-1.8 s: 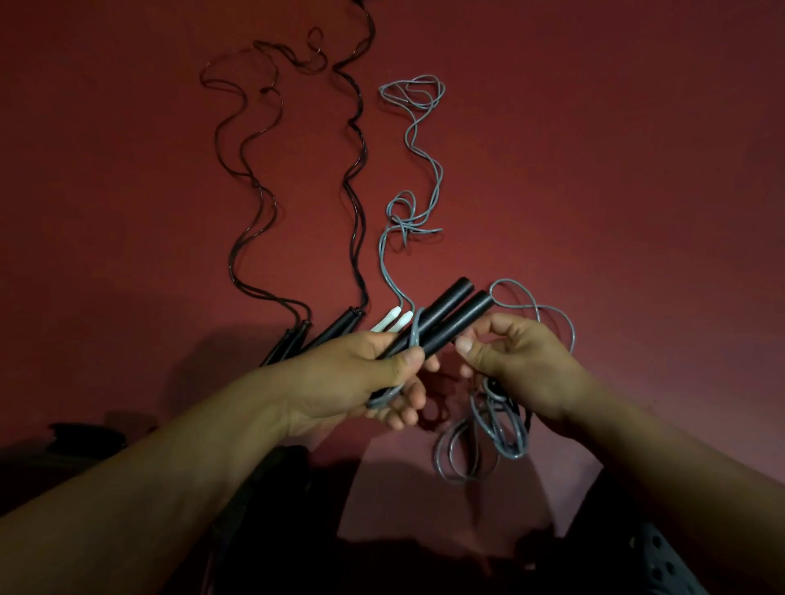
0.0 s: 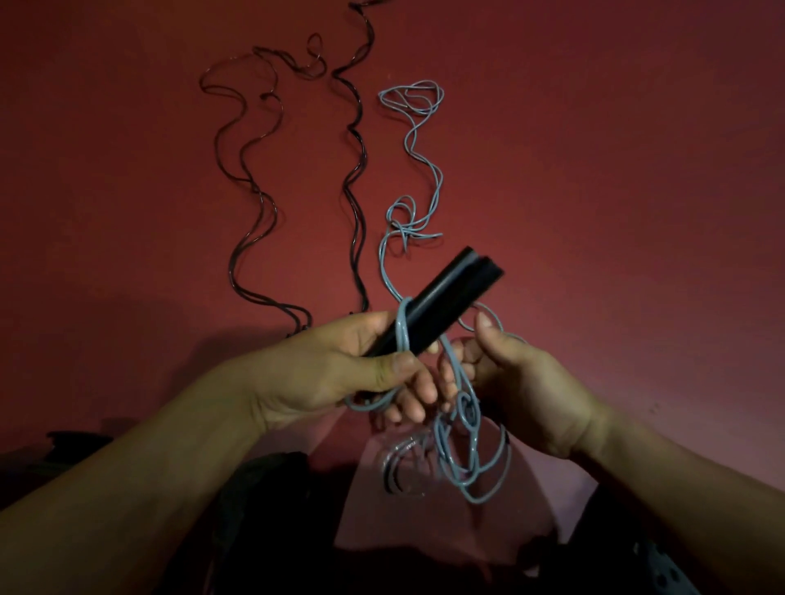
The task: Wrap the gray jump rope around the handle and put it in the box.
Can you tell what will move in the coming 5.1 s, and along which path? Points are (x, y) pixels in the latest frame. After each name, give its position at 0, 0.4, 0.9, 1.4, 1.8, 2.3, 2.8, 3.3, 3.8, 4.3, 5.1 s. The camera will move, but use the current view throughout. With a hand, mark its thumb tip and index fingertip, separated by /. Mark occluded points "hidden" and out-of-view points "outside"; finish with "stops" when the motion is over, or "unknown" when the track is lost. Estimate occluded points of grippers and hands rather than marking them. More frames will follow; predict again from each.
gray jump rope with black handles: (420, 321) (391, 301) (385, 314) (412, 361) (439, 403) (456, 398) (408, 330) (385, 315) (364, 284) (349, 190) outside
left hand: (424, 366)/(428, 348) (398, 328)/(409, 330) (382, 333)/(395, 325) (402, 388)/(398, 363) (422, 422)/(409, 410) (432, 432)/(444, 427) (410, 363)/(426, 360) (393, 339)/(409, 335) (379, 298)/(397, 296) (352, 212)/(360, 226) outside
right hand: (469, 316)/(444, 379) (452, 407)/(464, 408) (455, 377)/(458, 381) (438, 366)/(441, 374) (435, 325)/(431, 325) (452, 376)/(463, 380) (455, 375)/(445, 404) (446, 392)/(449, 388) (453, 343)/(451, 352) (498, 246)/(521, 266) outside

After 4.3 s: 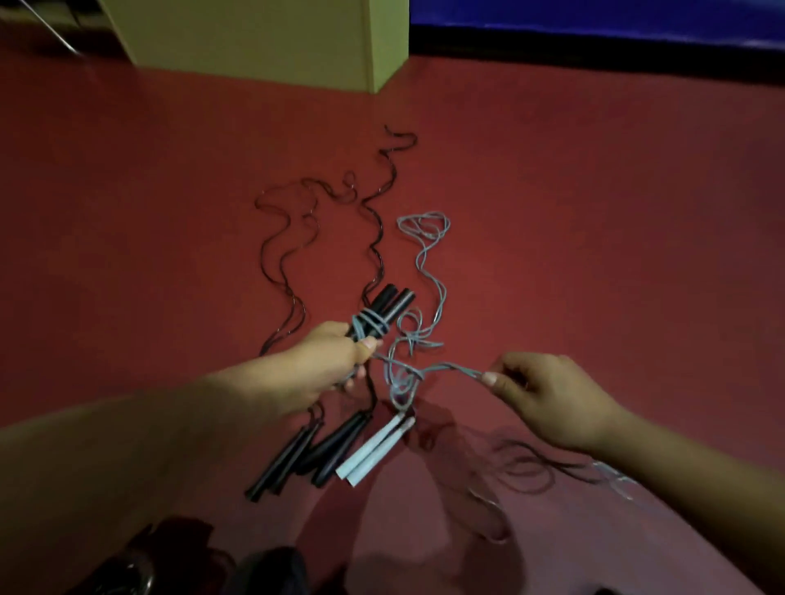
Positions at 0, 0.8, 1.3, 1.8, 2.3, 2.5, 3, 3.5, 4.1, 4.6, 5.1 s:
gray jump rope with black handles: (372, 323) (329, 140) (398, 26) (397, 117) (346, 125) (382, 165) (403, 112) (394, 173) (410, 236) (465, 366) (475, 394)
left hand: (372, 338)/(377, 346) (340, 174)/(362, 180) (440, 86)/(509, 67) (421, 166)/(466, 160) (369, 147)/(394, 140) (377, 194)/(392, 202) (403, 157)/(433, 174) (403, 201)/(412, 213) (415, 274)/(415, 267) (456, 389)/(450, 383) (450, 423)/(445, 420)
right hand: (481, 377)/(500, 393) (661, 203)/(659, 286) (596, 18)/(450, 165) (621, 81)/(498, 253) (562, 246)/(593, 265) (600, 249)/(598, 284) (493, 151)/(437, 162) (497, 267)/(488, 308) (449, 295)/(511, 338) (485, 312)/(525, 357) (452, 324)/(481, 310)

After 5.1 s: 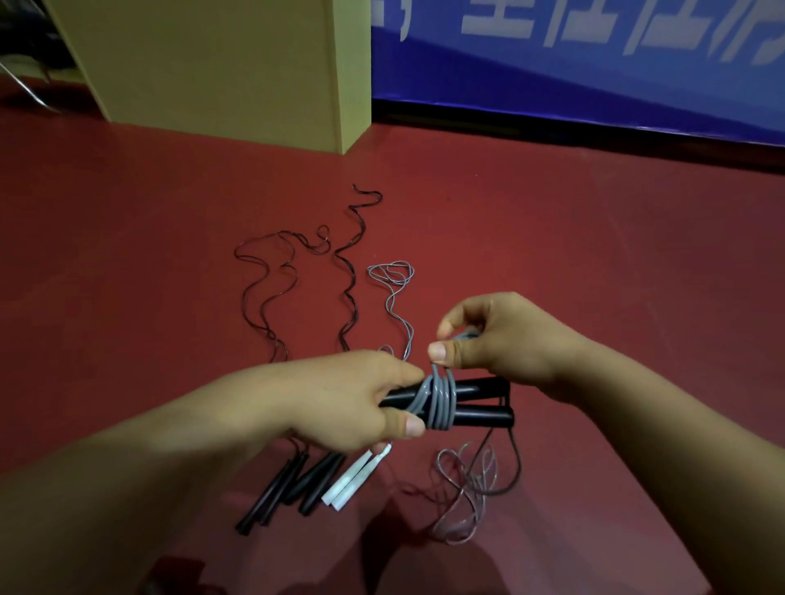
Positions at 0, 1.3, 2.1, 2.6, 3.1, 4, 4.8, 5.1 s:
gray jump rope with black handles: (439, 402) (357, 280) (431, 394) (460, 419) (443, 351) (351, 293) (394, 364) (427, 393)
left hand: (424, 423)/(420, 422) (363, 300)/(363, 309) (418, 407)/(435, 407) (436, 434)/(441, 422) (435, 381)/(448, 383) (348, 310)/(353, 317) (387, 377)/(390, 380) (411, 408)/(422, 413)
right hand: (422, 356)/(441, 346) (426, 336)/(436, 356) (449, 325)/(464, 355) (432, 333)/(464, 357) (426, 322)/(431, 350) (436, 337)/(459, 358) (427, 358)/(430, 377) (449, 314)/(442, 327)

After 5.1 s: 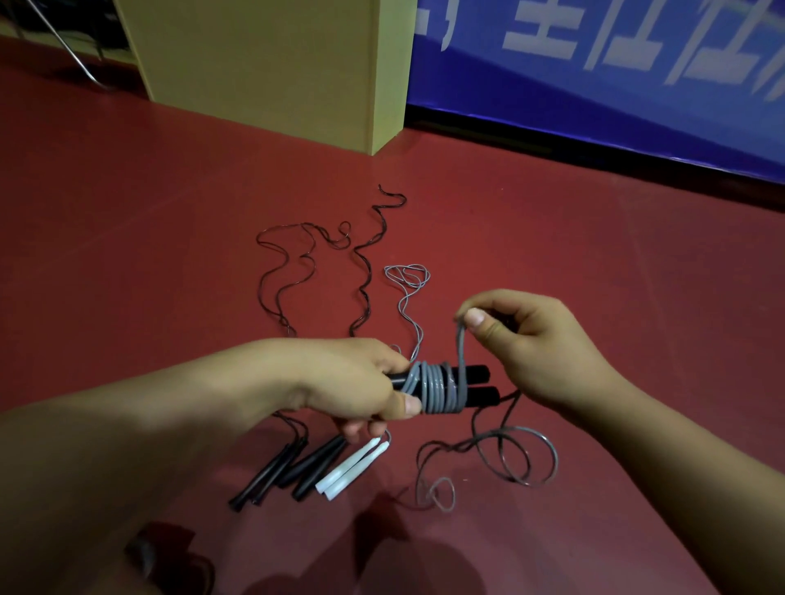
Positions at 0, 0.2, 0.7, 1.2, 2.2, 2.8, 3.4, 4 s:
gray jump rope with black handles: (435, 388) (447, 408) (465, 364) (461, 325) (405, 281) (422, 317) (457, 394) (482, 386)
left hand: (418, 401)/(427, 407) (424, 421)/(425, 429) (445, 392)/(458, 401) (444, 351)/(463, 360) (398, 306)/(393, 320) (412, 347)/(402, 344) (444, 412)/(420, 397) (470, 404)/(445, 401)
right hand: (466, 313)/(457, 324) (458, 336)/(462, 338) (453, 332)/(455, 337) (449, 343)/(453, 364) (422, 363)/(415, 358) (425, 343)/(424, 340) (442, 367)/(495, 359) (481, 329)/(487, 318)

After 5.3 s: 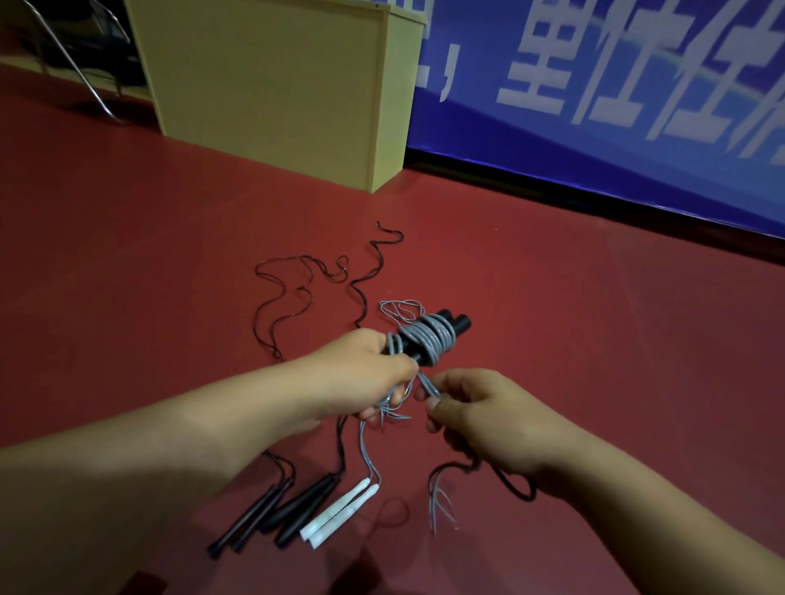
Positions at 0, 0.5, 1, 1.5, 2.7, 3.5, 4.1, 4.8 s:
gray jump rope with black handles: (421, 340) (403, 327) (384, 320) (404, 393) (489, 499) (419, 317) (405, 314) (392, 303)
left hand: (412, 365)/(412, 378) (394, 346)/(383, 349) (370, 335)/(358, 335) (382, 403)/(377, 394) (439, 515)/(436, 513) (412, 339)/(415, 350) (397, 332)/(403, 338) (372, 332)/(377, 334)
right hand: (423, 397)/(423, 420) (414, 403)/(417, 418) (460, 400)/(449, 409) (455, 378)/(447, 379) (455, 392)/(462, 369) (430, 388)/(432, 423) (415, 393)/(430, 427) (428, 389)/(428, 417)

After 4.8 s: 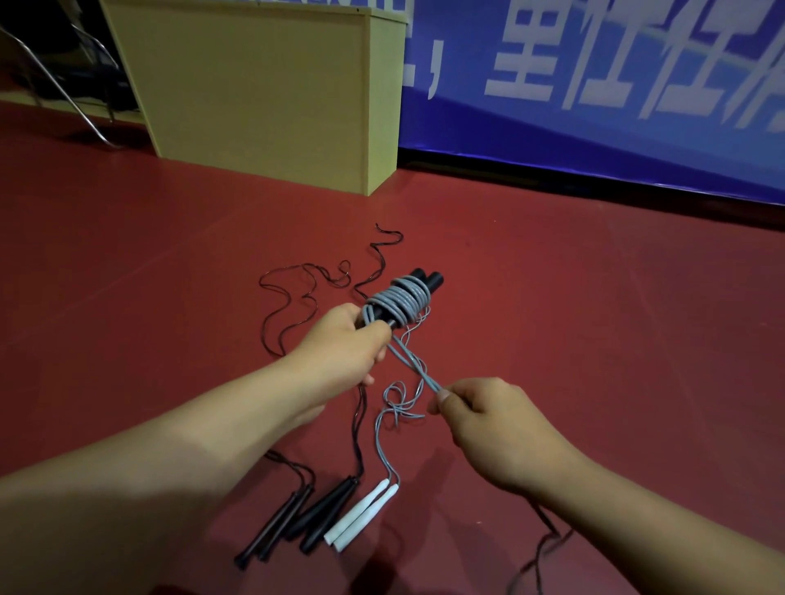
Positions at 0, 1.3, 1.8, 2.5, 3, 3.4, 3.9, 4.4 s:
gray jump rope with black handles: (396, 303) (451, 482) (493, 431) (432, 331) (409, 348) (421, 389) (456, 445) (494, 445)
left hand: (379, 333)/(384, 335) (423, 470)/(430, 467) (443, 438)/(450, 436) (408, 353)/(407, 359) (389, 362)/(378, 357) (402, 398)/(396, 397) (428, 442)/(431, 435) (442, 439)/(451, 434)
right hand: (439, 385)/(441, 412) (442, 410)/(466, 412) (449, 382)/(450, 394) (423, 406)/(429, 432) (426, 404)/(451, 432) (445, 387)/(441, 400) (454, 394)/(462, 402) (476, 391)/(473, 392)

